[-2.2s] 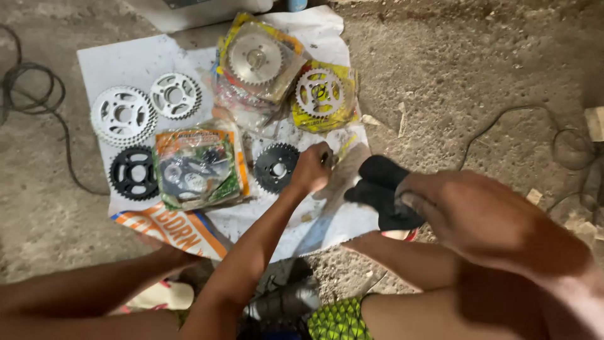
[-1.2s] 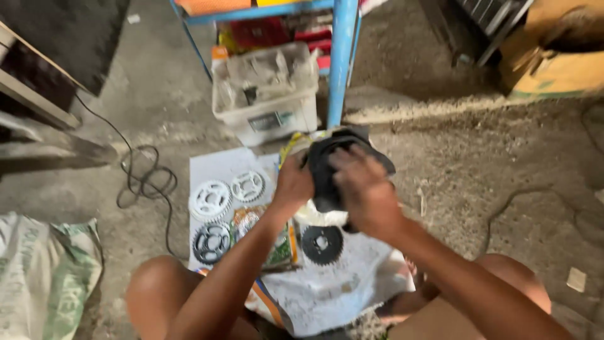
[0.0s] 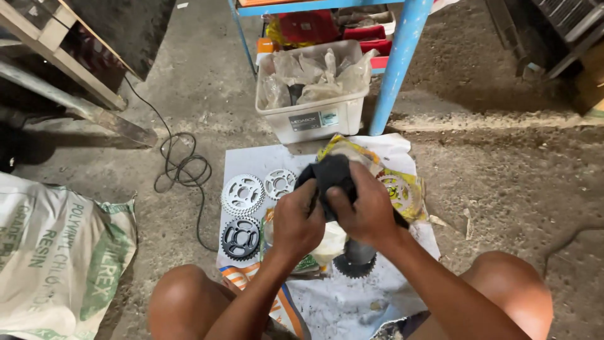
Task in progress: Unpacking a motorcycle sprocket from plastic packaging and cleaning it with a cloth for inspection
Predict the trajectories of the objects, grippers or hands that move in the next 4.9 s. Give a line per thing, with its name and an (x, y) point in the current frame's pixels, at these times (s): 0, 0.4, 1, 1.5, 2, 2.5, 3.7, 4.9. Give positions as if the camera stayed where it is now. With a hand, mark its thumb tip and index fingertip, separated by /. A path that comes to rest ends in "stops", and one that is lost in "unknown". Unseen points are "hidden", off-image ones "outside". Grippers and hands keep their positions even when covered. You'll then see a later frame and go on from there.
black cloth: (332, 179) (336, 187) (377, 193) (359, 179) (365, 177) (347, 185) (372, 198) (370, 198)
sprocket in yellow SSS plastic packet: (328, 236) (328, 222) (315, 210) (325, 213) (340, 221) (322, 214) (315, 205) (305, 212)
left hand: (318, 201)/(322, 202) (313, 179)/(320, 185) (264, 171)/(283, 185) (296, 172)/(303, 192) (321, 185)/(318, 206) (304, 171)/(306, 199) (257, 166)/(253, 165) (273, 170)/(275, 197)
right hand: (326, 189)/(333, 170) (328, 194)/(349, 192) (371, 172)/(377, 181) (367, 192)/(362, 192) (366, 150)/(382, 165) (339, 190)/(347, 188) (354, 190)/(358, 199) (359, 205)/(358, 207)

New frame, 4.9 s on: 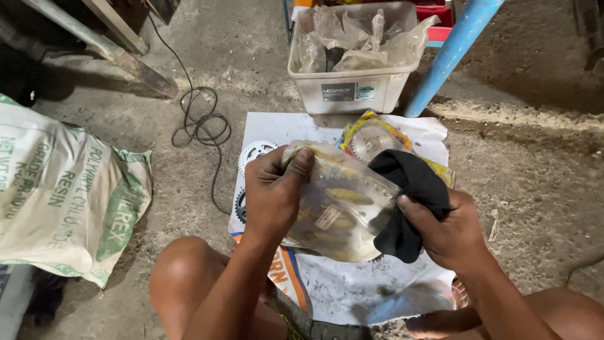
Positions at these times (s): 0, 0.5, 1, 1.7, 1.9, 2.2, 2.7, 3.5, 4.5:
black cloth: (412, 196) (401, 181) (400, 194) (404, 202) (422, 194) (409, 196) (411, 190) (425, 188) (407, 198)
sprocket in yellow SSS plastic packet: (338, 203) (344, 205) (351, 211) (351, 214) (353, 213) (345, 209) (331, 187) (349, 183) (314, 148)
left hand: (310, 152)/(309, 183) (322, 156)/(318, 189) (336, 164)/(329, 196) (340, 173)/(335, 201) (330, 164)/(325, 198) (321, 158)/(320, 193) (273, 137)/(284, 158) (290, 137)/(308, 152) (254, 126)/(266, 132)
right hand: (399, 203)/(396, 205) (397, 213)/(396, 205) (400, 180)/(396, 193) (398, 199)/(388, 173) (467, 171)/(423, 181) (405, 199)/(405, 194) (403, 189)/(405, 209) (402, 185)/(407, 185) (407, 190)/(409, 188)

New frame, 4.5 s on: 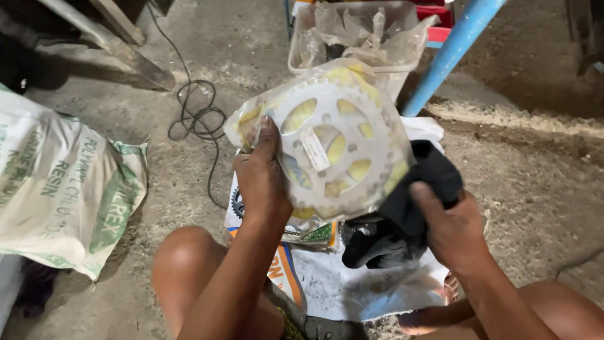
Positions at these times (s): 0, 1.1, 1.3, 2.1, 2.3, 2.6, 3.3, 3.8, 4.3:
black cloth: (415, 196) (483, 168) (501, 149) (457, 192) (481, 159) (463, 180) (454, 172) (443, 182) (449, 176)
sprocket in yellow SSS plastic packet: (326, 144) (350, 153) (350, 159) (366, 176) (363, 176) (373, 190) (379, 196) (373, 198) (371, 173)
left hand: (266, 120)/(277, 126) (297, 138)/(307, 141) (302, 143)/(314, 144) (317, 151)/(326, 157) (320, 150)/(330, 161) (340, 167)/(351, 178) (348, 172)/(354, 193) (349, 173)/(350, 190) (341, 161)/(346, 176)
right hand: (415, 188)/(416, 186) (545, 150)/(516, 147) (487, 216)/(517, 195) (472, 175)/(458, 176) (464, 189)/(453, 179) (436, 171)/(438, 168) (421, 171)/(434, 162) (411, 187)/(425, 178) (505, 146)/(454, 137)

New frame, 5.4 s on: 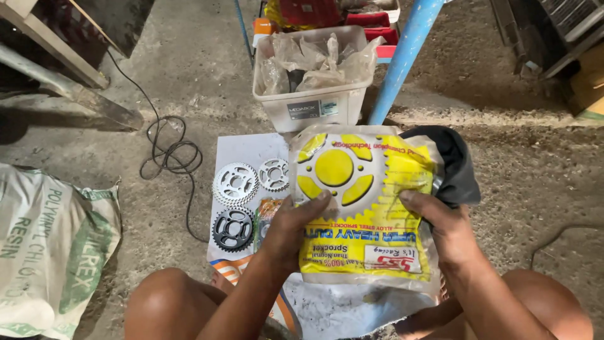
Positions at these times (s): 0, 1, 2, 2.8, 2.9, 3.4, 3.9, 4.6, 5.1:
black cloth: (451, 165) (345, 181) (376, 198) (377, 199) (366, 195) (386, 191) (396, 198) (419, 223) (439, 189)
sprocket in yellow SSS plastic packet: (363, 206) (318, 154) (352, 208) (348, 207) (342, 211) (329, 179) (327, 180) (353, 203) (342, 196)
left hand: (326, 191)/(330, 203) (296, 177)/(331, 174) (353, 242)/(364, 219) (340, 219)/(351, 199) (348, 224)/(364, 207) (307, 182)/(306, 177) (313, 176)/(315, 180) (334, 175)/(333, 192) (303, 168)/(312, 181)
right hand: (393, 205)/(398, 188) (328, 250)/(338, 206) (359, 202)/(367, 170) (443, 179)/(411, 155) (385, 191)/(366, 155) (388, 167)/(384, 158) (384, 178)/(378, 184) (441, 143)/(429, 160) (504, 157)/(448, 140)

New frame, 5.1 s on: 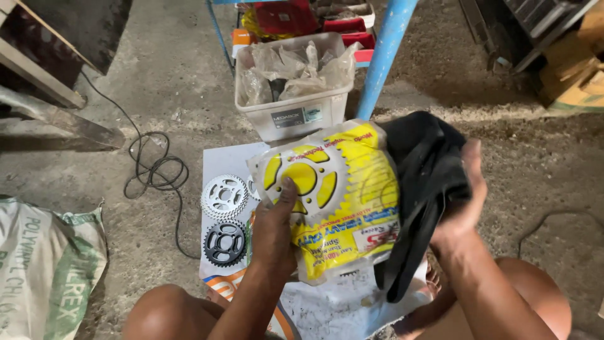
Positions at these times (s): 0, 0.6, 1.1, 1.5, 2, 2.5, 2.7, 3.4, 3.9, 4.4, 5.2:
black cloth: (425, 184) (391, 207) (363, 203) (430, 160) (417, 174) (385, 176) (385, 178) (384, 201) (421, 177) (393, 179) (371, 200)
sprocket in yellow SSS plastic packet: (330, 198) (306, 179) (292, 153) (337, 157) (319, 166) (289, 137) (293, 136) (313, 156) (308, 153) (300, 152) (312, 165)
left hand: (289, 173)/(299, 186) (249, 169)/(268, 183) (262, 172)/(279, 160) (247, 191)/(280, 181) (277, 182)/(283, 179) (278, 183)/(283, 167) (287, 190)/(288, 166) (312, 209)/(314, 182) (293, 204)/(290, 172) (296, 204)/(291, 177) (314, 212)/(310, 184)
right hand: (483, 148)/(430, 135) (376, 186)/(376, 171) (374, 180)/(364, 174) (393, 160)/(399, 137) (400, 168)/(397, 145) (380, 209)/(375, 177) (371, 204)/(375, 184) (385, 171)/(379, 153) (494, 150)/(439, 124) (431, 170)/(408, 186) (379, 188)/(399, 160)

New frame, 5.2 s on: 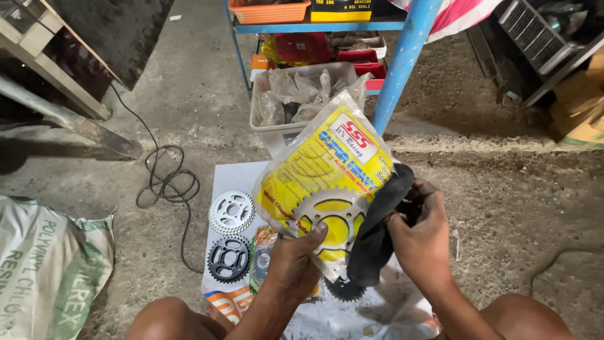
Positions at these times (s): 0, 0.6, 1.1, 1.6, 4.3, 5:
black cloth: (379, 222) (383, 224) (434, 201) (412, 219) (487, 243) (361, 254)
sprocket in yellow SSS plastic packet: (323, 184) (326, 191) (334, 191) (348, 235) (268, 236) (268, 236)
left hand: (323, 231)/(320, 203) (327, 236)/(321, 208) (321, 242)/(319, 211) (339, 245)/(346, 235) (351, 251)/(352, 251) (349, 214)/(345, 213)
right hand: (388, 210)/(408, 184) (397, 214)/(395, 200) (463, 174)/(435, 170) (472, 186)/(448, 175) (510, 221)/(516, 224) (356, 222)/(360, 228)

